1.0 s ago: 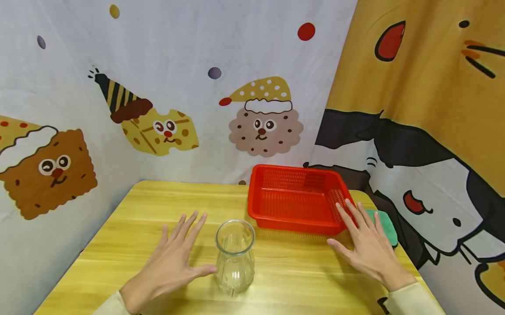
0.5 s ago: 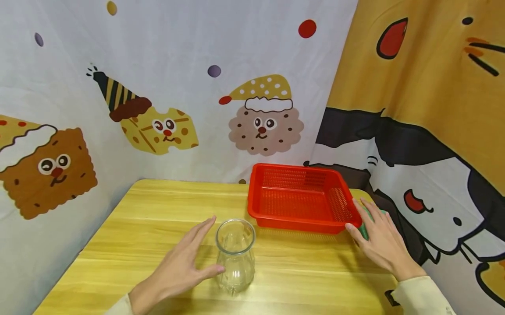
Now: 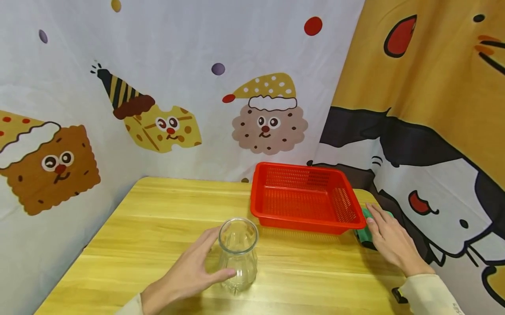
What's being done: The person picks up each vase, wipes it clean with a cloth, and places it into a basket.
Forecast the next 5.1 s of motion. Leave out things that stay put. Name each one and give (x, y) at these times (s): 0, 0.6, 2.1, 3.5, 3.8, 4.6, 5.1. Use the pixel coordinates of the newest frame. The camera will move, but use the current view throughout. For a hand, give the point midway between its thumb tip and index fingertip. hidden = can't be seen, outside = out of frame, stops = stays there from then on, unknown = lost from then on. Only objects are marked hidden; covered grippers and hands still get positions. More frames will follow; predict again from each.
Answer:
green and black cloth: (372, 229) (376, 225) (371, 233) (355, 249) (344, 251) (317, 249) (301, 245)
left hand: (234, 248) (239, 248) (242, 246) stops
right hand: (369, 212) (365, 222) (370, 234) (359, 252) (347, 251) (309, 246) (295, 244)

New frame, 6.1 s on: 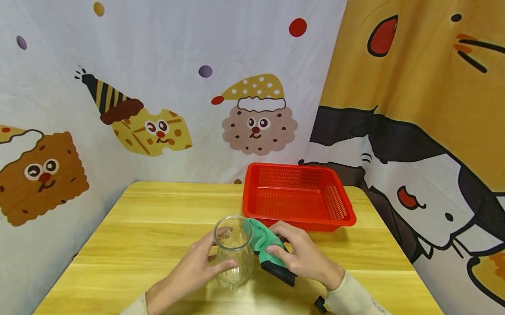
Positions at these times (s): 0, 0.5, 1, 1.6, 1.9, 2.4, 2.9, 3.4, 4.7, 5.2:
green and black cloth: (268, 249) (263, 252) (261, 251) (258, 252) (257, 251) (255, 251) (255, 252) (254, 252) (256, 256) (257, 257)
right hand: (266, 246) (257, 250) (254, 242) (255, 237) (253, 237) (250, 239) (250, 242) (249, 243) (251, 246) (251, 248)

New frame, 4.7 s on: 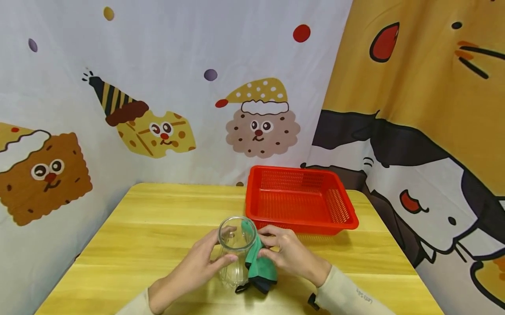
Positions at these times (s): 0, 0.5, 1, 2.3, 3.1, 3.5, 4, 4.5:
green and black cloth: (260, 259) (261, 260) (262, 262) (264, 267) stops
right hand: (254, 249) (254, 251) (256, 254) (259, 263) (259, 267) (259, 268) (258, 265) (258, 263)

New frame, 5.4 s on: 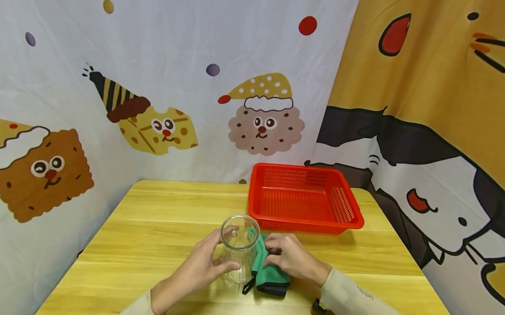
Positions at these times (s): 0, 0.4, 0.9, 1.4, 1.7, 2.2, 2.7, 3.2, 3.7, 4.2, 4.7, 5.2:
green and black cloth: (267, 266) (266, 265) (266, 265) (265, 263) (265, 262) (264, 261) (264, 259) (263, 258) (263, 256) (264, 254) stops
right hand: (260, 261) (261, 261) (260, 259) (260, 258) (260, 257) (259, 253) (259, 253) (259, 251) (259, 249) (260, 247) (259, 245) (260, 243)

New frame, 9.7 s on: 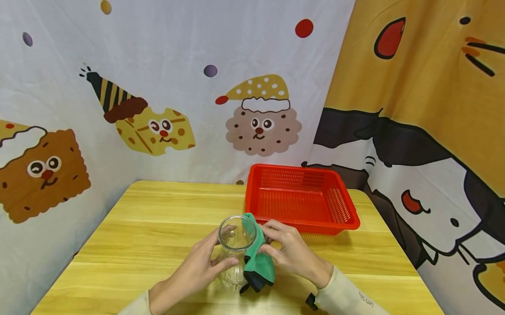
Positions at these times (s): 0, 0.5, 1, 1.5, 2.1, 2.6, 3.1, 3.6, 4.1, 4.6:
green and black cloth: (258, 255) (259, 256) (259, 257) (260, 259) (261, 262) (262, 264) (263, 265) stops
right hand: (255, 241) (255, 243) (256, 245) (256, 247) (256, 249) (256, 249) (257, 251) (256, 252) (257, 256) (257, 259)

